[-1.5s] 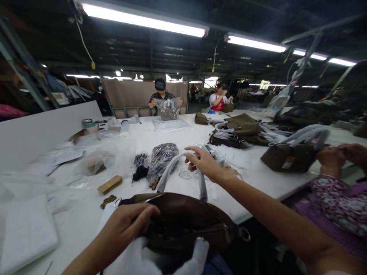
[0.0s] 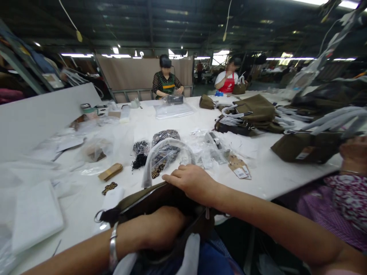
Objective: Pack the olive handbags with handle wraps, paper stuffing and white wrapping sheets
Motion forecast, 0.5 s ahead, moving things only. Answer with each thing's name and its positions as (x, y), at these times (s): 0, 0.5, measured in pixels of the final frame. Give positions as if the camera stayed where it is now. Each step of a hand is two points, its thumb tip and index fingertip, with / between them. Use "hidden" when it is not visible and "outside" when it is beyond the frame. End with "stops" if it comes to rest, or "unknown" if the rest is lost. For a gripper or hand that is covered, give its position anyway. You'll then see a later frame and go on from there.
olive handbag with wrapped handles: (159, 225) (166, 214)
right hand: (175, 182)/(166, 179) (176, 190)/(168, 185)

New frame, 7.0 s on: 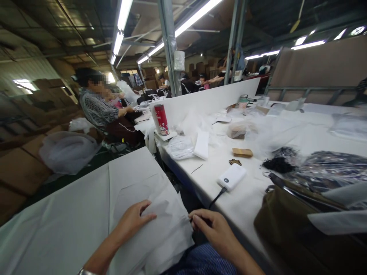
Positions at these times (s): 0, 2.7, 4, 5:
white stuffing paper sheet: (146, 225) (101, 228) (126, 209) (151, 204)
left hand: (155, 213)/(154, 209) (152, 189)/(155, 184) unknown
right hand: (192, 216)/(188, 221) (144, 222)/(152, 190) (154, 206)/(159, 189) (174, 191)/(179, 184)

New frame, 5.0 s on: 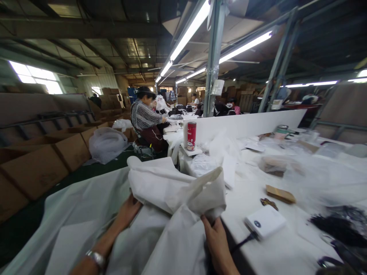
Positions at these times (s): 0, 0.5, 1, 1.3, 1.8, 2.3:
white stuffing paper sheet: (169, 218) (177, 237) (233, 247) (260, 235) (223, 228) hidden
white stuffing paper sheet: hidden (95, 227) (95, 227) (121, 223) (147, 220) (134, 196)
right hand: (199, 214)/(202, 206) (201, 215)/(205, 208) (248, 236)/(247, 228) (277, 252)/(271, 232) (247, 203)/(246, 197) unknown

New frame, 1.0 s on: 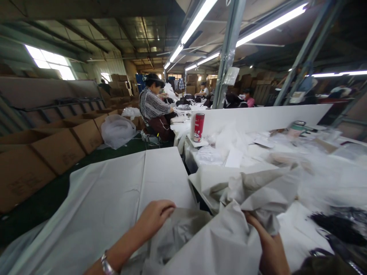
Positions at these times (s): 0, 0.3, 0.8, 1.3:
white stuffing paper sheet: (229, 229) (256, 223) (222, 213) hidden
white stuffing paper sheet: (120, 199) (135, 199) (155, 199) (145, 178)
left hand: (175, 212)/(178, 213) (179, 203)/(174, 191) (148, 175)/(150, 176) (143, 188)/(140, 181)
right hand: (245, 222)/(245, 215) (270, 238)/(267, 221) (248, 194)/(247, 189) unknown

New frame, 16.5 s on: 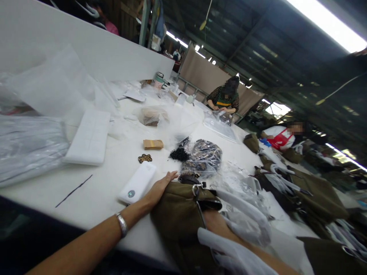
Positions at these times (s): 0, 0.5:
left hand: (171, 172)/(179, 172) (173, 181)/(168, 171)

